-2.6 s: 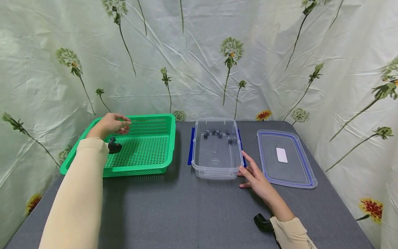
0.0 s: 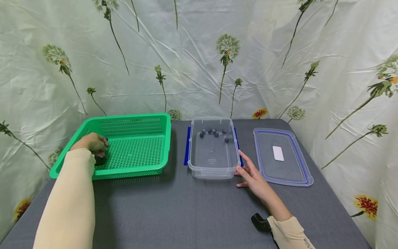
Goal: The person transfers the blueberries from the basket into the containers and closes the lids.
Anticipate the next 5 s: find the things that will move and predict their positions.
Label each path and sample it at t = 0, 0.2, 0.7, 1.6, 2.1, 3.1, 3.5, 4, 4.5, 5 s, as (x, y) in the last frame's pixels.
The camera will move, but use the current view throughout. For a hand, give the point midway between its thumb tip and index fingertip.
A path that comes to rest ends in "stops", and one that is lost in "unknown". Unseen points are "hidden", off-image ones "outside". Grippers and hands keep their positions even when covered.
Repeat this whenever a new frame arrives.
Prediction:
blueberry: hidden hidden (119, 132) (141, 120) (161, 119) (204, 128) (206, 129) (206, 142) stops
left hand: (103, 148) (107, 145) (117, 133) (140, 121) (159, 120) (202, 129) (206, 128) (205, 128) (199, 124) (177, 114)

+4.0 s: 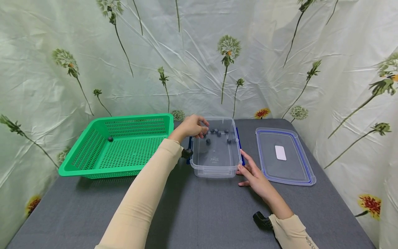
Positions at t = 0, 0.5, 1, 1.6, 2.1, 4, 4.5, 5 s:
blueberry: (110, 139) (110, 139) (110, 139) (110, 139) (110, 139) hidden hidden (120, 134)
left hand: (207, 128) (201, 124) (179, 115) (148, 113) (125, 120) unknown

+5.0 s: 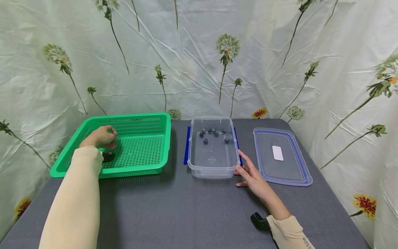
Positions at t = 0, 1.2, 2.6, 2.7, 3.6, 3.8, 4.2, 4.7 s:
blueberry: (115, 133) (148, 115) (197, 118) (200, 119) (208, 138) stops
left hand: (113, 138) (145, 115) (196, 118) (199, 119) (207, 122) (209, 122) (216, 123) (244, 135)
right hand: (236, 158) (236, 159) (236, 159) (236, 159) (236, 158) (236, 159) (237, 159) (260, 161)

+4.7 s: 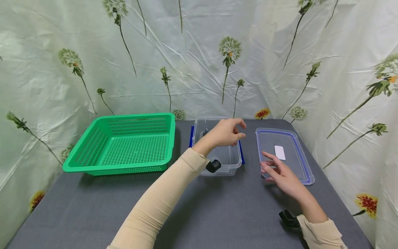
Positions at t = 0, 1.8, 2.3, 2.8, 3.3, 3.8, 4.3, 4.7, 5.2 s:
clear plastic lid with blue seal: (284, 155) (283, 155) (284, 157) (289, 153) (279, 140) (250, 132) (230, 133) (223, 138) (219, 136)
right hand: (261, 159) (305, 155) (307, 158) (311, 155) (300, 139) (273, 130) (255, 129) (249, 131) (246, 130)

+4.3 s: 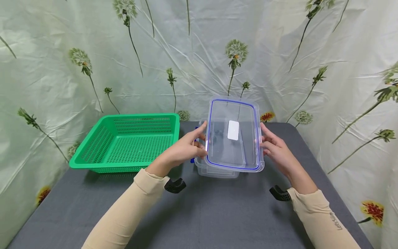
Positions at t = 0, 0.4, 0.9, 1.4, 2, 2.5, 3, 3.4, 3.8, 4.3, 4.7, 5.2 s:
clear plastic lid with blue seal: (234, 135) (227, 139) (223, 138) (225, 135) (226, 133) (229, 126) (232, 115) (230, 109) (227, 109) (224, 122) (222, 127) (221, 132)
left hand: (206, 136) (199, 138) (191, 137) (195, 135) (197, 126) (199, 118) (199, 116) (197, 112) (197, 110) (198, 114) (200, 118) (201, 124)
right hand: (259, 132) (254, 133) (251, 132) (250, 131) (250, 129) (251, 125) (252, 125) (253, 121) (254, 117) (250, 120) (244, 124) (241, 130)

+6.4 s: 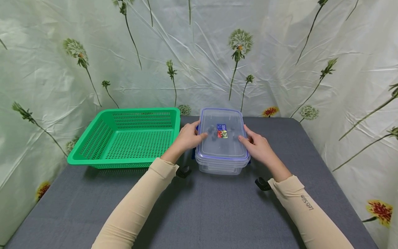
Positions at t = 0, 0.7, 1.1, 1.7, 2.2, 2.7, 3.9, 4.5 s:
left hand: (202, 126) (201, 128) (201, 130) (201, 131) (200, 132) (195, 138) (197, 139) (198, 141)
right hand: (241, 131) (241, 132) (240, 133) (240, 134) (241, 135) (246, 143) stops

